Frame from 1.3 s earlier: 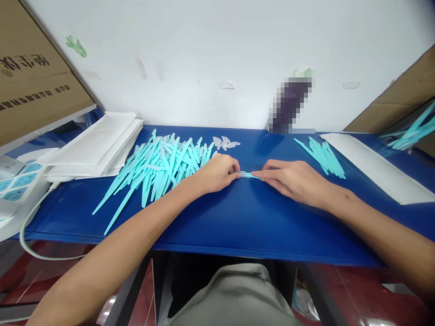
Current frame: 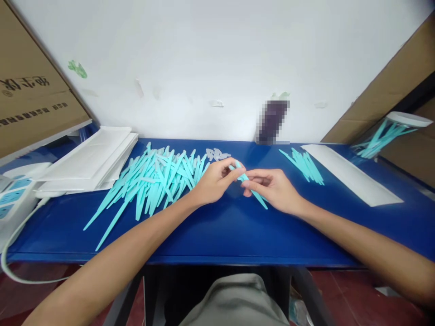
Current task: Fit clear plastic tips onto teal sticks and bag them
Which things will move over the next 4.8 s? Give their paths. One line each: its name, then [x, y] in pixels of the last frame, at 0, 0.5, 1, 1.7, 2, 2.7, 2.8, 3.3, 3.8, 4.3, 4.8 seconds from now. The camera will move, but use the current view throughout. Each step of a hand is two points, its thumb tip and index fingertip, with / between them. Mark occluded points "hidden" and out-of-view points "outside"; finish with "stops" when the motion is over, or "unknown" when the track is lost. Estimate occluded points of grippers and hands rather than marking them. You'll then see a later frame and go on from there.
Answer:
pair of teal sticks: hidden hidden [273, 159] [255, 170] [254, 171] [255, 171] [259, 174] [254, 168] [251, 168] stops
teal stick: hidden hidden hidden hidden hidden hidden hidden hidden [191, 154] [191, 154] [184, 147]
right hand: [241, 183]/[235, 178] [291, 155]/[299, 159] [275, 163]/[275, 163] [261, 172]/[257, 172] [256, 173]/[262, 176] [258, 171]/[258, 173] [261, 166]/[259, 167] [258, 169]/[251, 163] [256, 173]/[250, 170] stops

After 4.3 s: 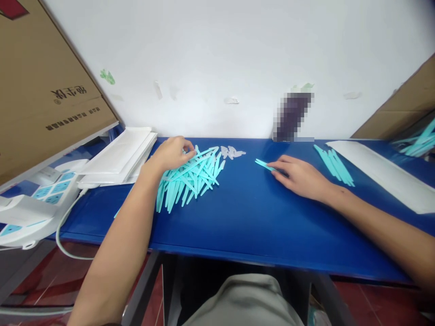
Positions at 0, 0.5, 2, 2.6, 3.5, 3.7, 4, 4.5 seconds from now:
teal stick: [205, 151] [199, 144] hidden hidden hidden hidden hidden hidden
clear plastic tip: hidden hidden hidden hidden [259, 175] [258, 173] [258, 181] [246, 181]
left hand: [193, 153]/[192, 154] [188, 145]/[188, 149] unknown
right hand: [273, 171]/[265, 167] [273, 172]/[266, 167] [273, 172]/[265, 166] [278, 171]/[272, 171] [283, 167]/[274, 167] [281, 167]/[273, 167] [281, 166]/[272, 165] [279, 167]/[270, 168]

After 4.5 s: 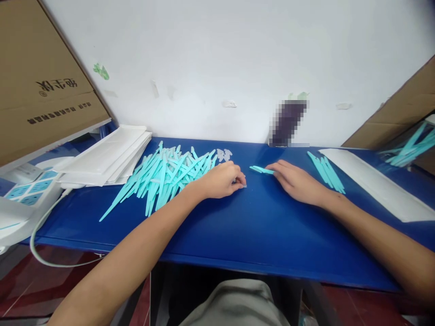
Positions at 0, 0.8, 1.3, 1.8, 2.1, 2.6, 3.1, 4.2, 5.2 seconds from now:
pair of teal sticks: [266, 171] [264, 172] [265, 171] [265, 172] [264, 175] [261, 179] [260, 179] [258, 181] [260, 178]
clear plastic tip: [241, 186] [235, 186] [239, 187] [241, 183] [242, 181] [244, 179] [244, 179] [243, 181] [246, 174]
left hand: [243, 186]/[244, 188] [232, 176]/[237, 178] [239, 185]/[237, 180] [238, 182]/[243, 181] [242, 180]/[241, 181] [241, 178]/[242, 180] [239, 180]/[242, 181] [243, 184]/[241, 182] [253, 177]/[250, 177]
right hand: [275, 173]/[265, 172] [274, 174]/[265, 173] [274, 174]/[264, 173] [274, 175]/[264, 173] [270, 178]/[261, 177] [268, 181]/[259, 180] [268, 180]/[259, 180] [267, 184]/[254, 183] [264, 182]/[257, 182]

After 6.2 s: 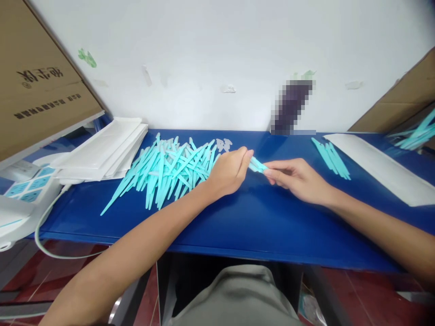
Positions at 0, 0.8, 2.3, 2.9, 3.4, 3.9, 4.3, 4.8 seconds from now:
pair of teal sticks: [260, 167] [260, 173] [178, 142] [183, 147] [181, 142] stops
pair of teal sticks: hidden hidden hidden [334, 157] [323, 152] [303, 131] [273, 152] [286, 143]
left hand: [253, 151]/[242, 166] [256, 160]/[247, 174] [167, 130]/[158, 141] [172, 139]/[166, 141] [209, 139]/[211, 141] [241, 171]/[232, 153] [248, 181]/[244, 176] [242, 166]/[252, 167]
right hand: [263, 173]/[264, 183] [260, 178]/[263, 187] [330, 147]/[341, 156] [328, 153]/[331, 158] [315, 152]/[319, 152] [302, 140]/[310, 144] [277, 154]/[284, 163] [278, 150]/[287, 158]

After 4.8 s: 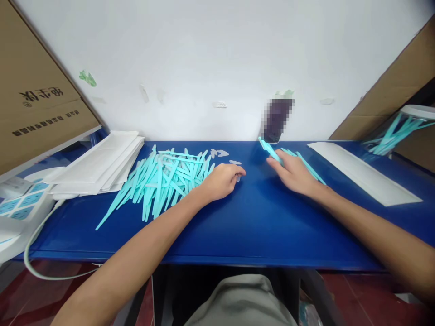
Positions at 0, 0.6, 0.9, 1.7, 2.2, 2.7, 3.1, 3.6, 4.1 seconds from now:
pair of teal sticks: [273, 153] [270, 155] [264, 163] [264, 163] [262, 165] [262, 170] [260, 180] [256, 186] [255, 187]
clear plastic tip: [235, 162] [254, 186] [256, 201] [255, 201] [254, 199] [248, 192] [243, 187] [242, 188] hidden
clear plastic tip: [238, 178] hidden hidden hidden hidden [250, 188] [243, 185] [242, 186] hidden
left hand: [235, 175]/[245, 176] [246, 191]/[254, 189] [252, 205]/[255, 206] [239, 191]/[248, 194] [258, 199]/[246, 197] [246, 191]/[246, 193] [241, 189]/[241, 189] [242, 188]/[244, 189] [246, 190]/[246, 190]
right hand: [267, 159]/[275, 167] [267, 161]/[277, 171] [261, 168]/[272, 177] [261, 169]/[272, 176] [261, 170]/[267, 178] [268, 174]/[265, 177] [268, 182]/[254, 180] [264, 185]/[251, 183] [261, 188]/[258, 190]

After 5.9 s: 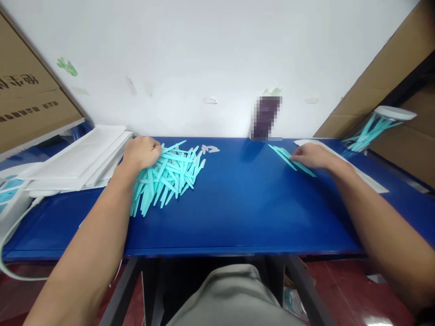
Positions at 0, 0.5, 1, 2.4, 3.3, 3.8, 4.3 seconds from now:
pair of teal sticks: hidden [287, 153] [288, 145] [249, 161] [248, 178] [259, 159] [250, 171]
clear plastic tip: hidden hidden hidden [233, 178] [233, 179] [243, 160] [236, 174]
clear plastic tip: hidden hidden hidden [229, 171] [226, 174] [230, 172] [234, 179]
left hand: [158, 149]/[158, 156] [179, 144]/[183, 140] [212, 161]/[207, 152] [226, 172]/[228, 175] [222, 174]/[230, 171] [223, 173]/[235, 172] [234, 185]/[235, 173]
right hand: [290, 158]/[295, 163] [290, 157]/[291, 158] [288, 147]/[287, 146] [254, 163]/[247, 163] [245, 180]/[237, 181] [251, 161]/[249, 164] [244, 175]/[241, 177]

